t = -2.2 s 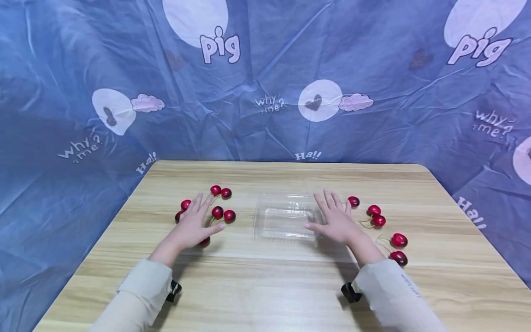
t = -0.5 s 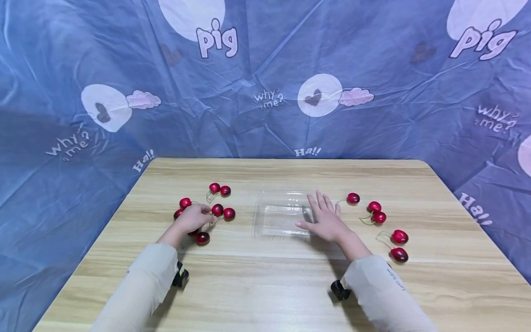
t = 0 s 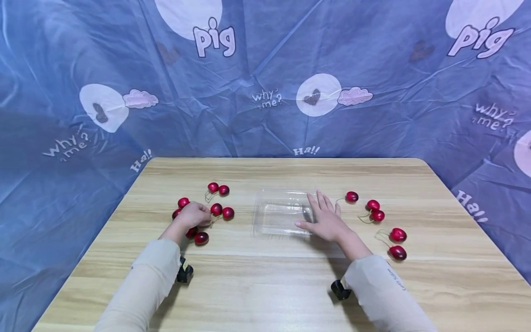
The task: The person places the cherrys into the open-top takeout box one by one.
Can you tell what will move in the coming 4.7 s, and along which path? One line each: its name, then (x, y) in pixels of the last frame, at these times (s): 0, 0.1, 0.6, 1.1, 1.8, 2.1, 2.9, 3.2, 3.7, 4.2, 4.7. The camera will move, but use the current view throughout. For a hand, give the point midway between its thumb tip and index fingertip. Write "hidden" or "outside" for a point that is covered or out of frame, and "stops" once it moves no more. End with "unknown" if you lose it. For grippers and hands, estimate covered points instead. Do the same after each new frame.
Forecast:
pair of red cherries: (222, 211) (222, 211) (224, 212) (225, 210) (227, 204) (232, 201) (244, 197) (252, 198) (261, 203) (268, 207) (272, 210)
left hand: (215, 219) (214, 218) (215, 214) (216, 211) (220, 205) (224, 201) (236, 198) (243, 199) (254, 203) (261, 206) (268, 207)

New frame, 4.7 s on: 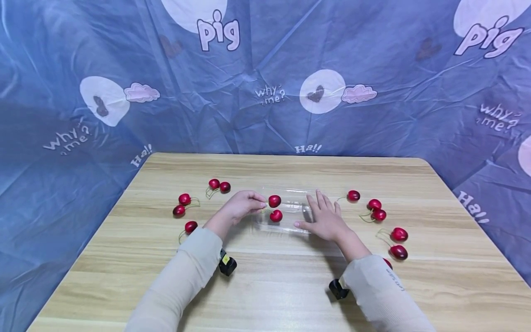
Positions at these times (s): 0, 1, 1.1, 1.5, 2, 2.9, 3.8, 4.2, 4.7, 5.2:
pair of red cherries: (275, 208) (283, 215) (284, 216) (287, 217) stops
left hand: (270, 205) (280, 209) (281, 210) (284, 209) (288, 209) (286, 202) (272, 199) (266, 203) (253, 208) (230, 214)

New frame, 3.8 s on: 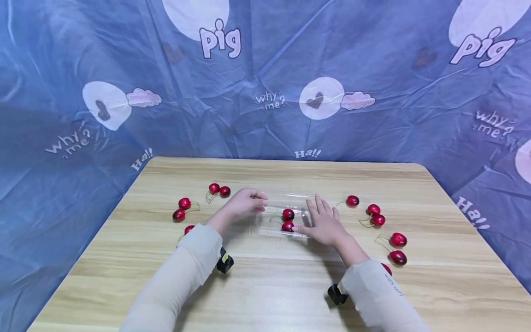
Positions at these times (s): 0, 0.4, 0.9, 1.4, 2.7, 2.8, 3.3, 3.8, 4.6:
left hand: (271, 203) (265, 207) (253, 212) (230, 218) (186, 229) (184, 231) (177, 236) (182, 242) (182, 242)

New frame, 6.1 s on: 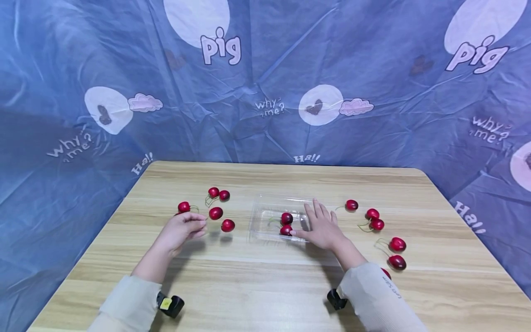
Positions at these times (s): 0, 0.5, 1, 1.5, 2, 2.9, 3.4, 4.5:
pair of red cherries: (222, 219) (236, 214) (250, 213) (259, 212) (264, 213) (273, 215) (276, 218) (286, 223)
left hand: (207, 223) (221, 216) (236, 214) (247, 213) (254, 212) (266, 213) (269, 215) (277, 221)

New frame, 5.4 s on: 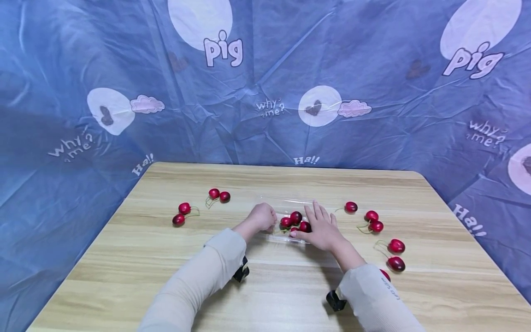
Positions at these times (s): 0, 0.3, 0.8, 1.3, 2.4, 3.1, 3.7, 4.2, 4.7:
left hand: (280, 224) (277, 221) (267, 214) (253, 211) (223, 217) (215, 208) (214, 205) (213, 204) (212, 201)

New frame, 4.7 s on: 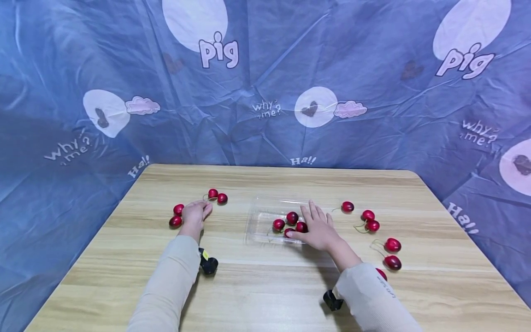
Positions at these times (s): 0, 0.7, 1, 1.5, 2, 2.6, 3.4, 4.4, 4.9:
pair of red cherries: (217, 196) (224, 194) (231, 193) (244, 198) (254, 203) (265, 209) (274, 220) stops
left hand: (209, 203) (214, 197) (219, 196) (231, 197) (241, 199) (253, 204) (265, 209) (271, 211) (271, 211)

